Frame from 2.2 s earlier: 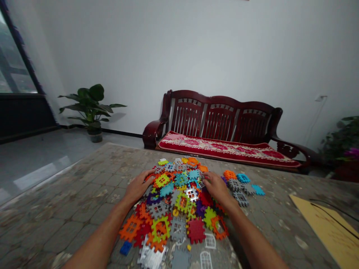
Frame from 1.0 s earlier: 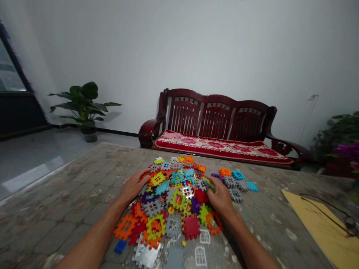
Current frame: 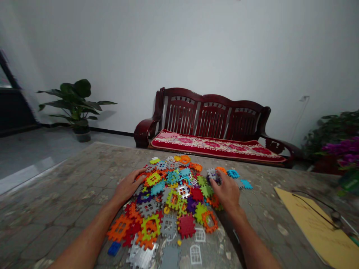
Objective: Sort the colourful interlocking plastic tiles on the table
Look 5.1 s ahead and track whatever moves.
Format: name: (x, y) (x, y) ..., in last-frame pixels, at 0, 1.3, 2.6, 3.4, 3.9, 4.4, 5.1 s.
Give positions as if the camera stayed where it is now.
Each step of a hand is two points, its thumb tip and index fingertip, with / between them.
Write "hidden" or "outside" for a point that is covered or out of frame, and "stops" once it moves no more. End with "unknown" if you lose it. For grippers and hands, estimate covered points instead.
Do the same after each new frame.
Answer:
grey lattice tile: (212, 174) (224, 179) (219, 181) (221, 180) (225, 179) stops
right hand: (213, 180)/(217, 172) (223, 184)/(232, 174) (220, 183)/(218, 174) (220, 182)/(219, 174) (189, 175)/(185, 168) (176, 164)/(179, 159) (172, 168)/(176, 158)

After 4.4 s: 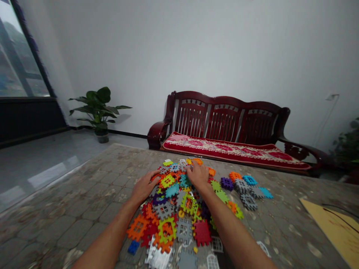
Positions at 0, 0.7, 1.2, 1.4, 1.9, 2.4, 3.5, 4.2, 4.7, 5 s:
grey lattice tile: (189, 169) (188, 169) (193, 172) (206, 177) (208, 183) (208, 183) (208, 185) (243, 179) (243, 182) (243, 183)
right hand: (189, 167)/(192, 162) (185, 171)/(189, 161) (195, 177)/(195, 162) (207, 183)/(206, 166) (211, 190)/(210, 173) (213, 191)/(207, 175) (209, 192)/(206, 175) (241, 184)/(241, 169) (245, 187)/(241, 174) (245, 187)/(241, 174)

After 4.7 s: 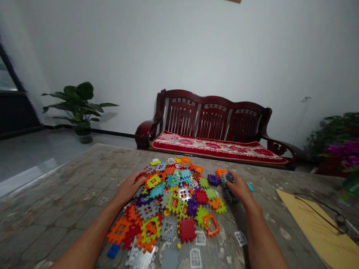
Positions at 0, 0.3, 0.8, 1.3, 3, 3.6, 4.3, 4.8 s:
lime green square tile: (211, 194) (211, 194) (211, 194) (209, 193) hidden (202, 183) (202, 185) (196, 190)
right hand: (229, 183)/(226, 170) (230, 182)/(226, 171) (225, 179)/(222, 171) (212, 195)/(210, 191) (209, 191)/(203, 190) (203, 189)/(198, 177) (200, 188)/(194, 184) (199, 196)/(189, 189)

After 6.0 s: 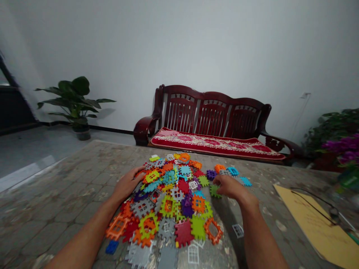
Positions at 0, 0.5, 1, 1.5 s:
right hand: (220, 193)/(213, 185) (219, 187)/(211, 183) (209, 187)/(197, 176) (206, 188)/(196, 175)

